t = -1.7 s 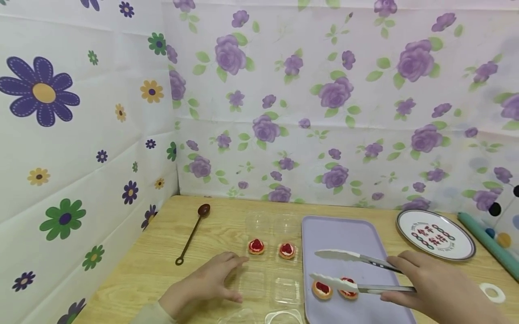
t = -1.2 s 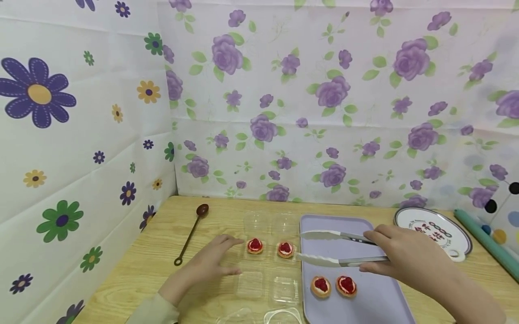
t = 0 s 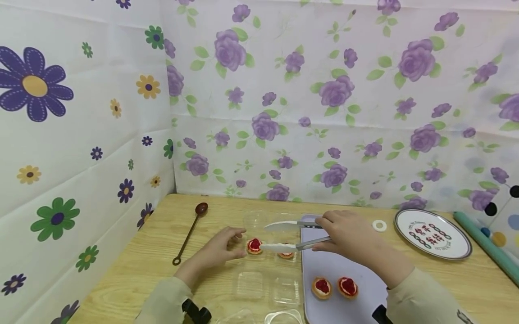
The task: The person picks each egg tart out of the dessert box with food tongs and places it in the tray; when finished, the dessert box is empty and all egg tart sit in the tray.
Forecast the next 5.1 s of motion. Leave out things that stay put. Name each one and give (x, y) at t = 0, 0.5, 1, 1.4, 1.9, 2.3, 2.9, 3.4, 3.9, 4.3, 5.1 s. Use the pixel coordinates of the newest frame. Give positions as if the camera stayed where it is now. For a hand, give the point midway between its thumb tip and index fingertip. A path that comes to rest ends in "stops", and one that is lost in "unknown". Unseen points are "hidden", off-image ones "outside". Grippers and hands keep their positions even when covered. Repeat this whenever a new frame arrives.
metal food tongs with white tips: (312, 234) (299, 231) (291, 230) (288, 231) (284, 233) (283, 234) (284, 234) (291, 229) (308, 227) (328, 234) (351, 249)
egg tart with red topping: (255, 246) (255, 246) (255, 246) (255, 246) (255, 246) (255, 246) (252, 245) (257, 238) (269, 233) (284, 238) (307, 251)
right hand: (311, 234) (301, 230) (296, 233) (290, 234) (287, 236) (287, 236) (288, 236) (296, 232) (311, 229) (325, 236) (350, 251)

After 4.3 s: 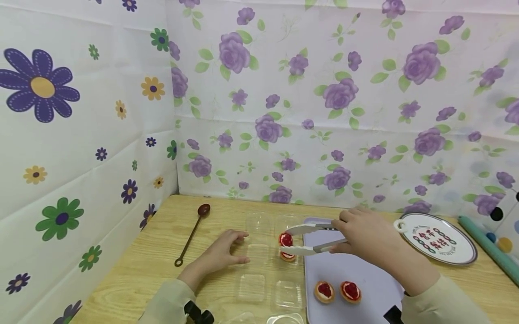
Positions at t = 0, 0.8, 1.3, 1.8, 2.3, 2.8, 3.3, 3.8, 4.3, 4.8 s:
metal food tongs with white tips: (331, 237) (355, 252) (374, 258) (384, 265) (385, 262) (393, 252) (381, 243) (357, 246) (337, 244) (326, 242)
egg tart with red topping: (286, 240) (310, 254) (328, 259) (340, 266) stops
right hand: (328, 239) (353, 254) (371, 263) (385, 270) (384, 268) (389, 255) (377, 244) (354, 245) (338, 245) (328, 244)

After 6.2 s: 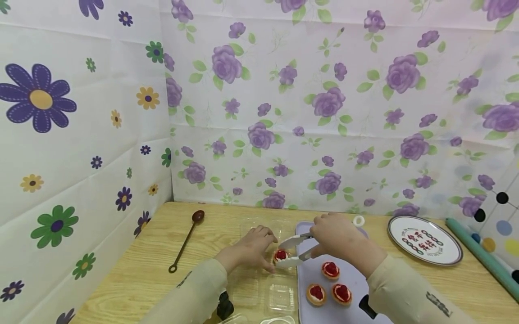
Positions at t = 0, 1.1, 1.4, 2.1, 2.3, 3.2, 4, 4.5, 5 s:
metal food tongs with white tips: (310, 245) (321, 242) (330, 241) (351, 253) (356, 258) (355, 265) (369, 268) (381, 268) (397, 265)
egg tart with red topping: (281, 257) (287, 249) (292, 246) (310, 252) (313, 259) (311, 266) stops
right hand: (313, 248) (322, 243) (330, 243) (350, 253) (353, 258) (352, 264) (365, 266) (381, 271) (398, 268)

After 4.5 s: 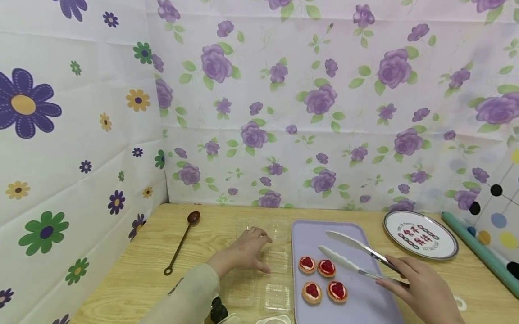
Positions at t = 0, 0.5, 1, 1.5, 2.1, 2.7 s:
metal food tongs with white tips: (375, 265) (392, 261) (404, 263) (415, 271) (418, 274) (421, 279)
right hand: (375, 268) (393, 264) (407, 265) (418, 279) (422, 285) (421, 296)

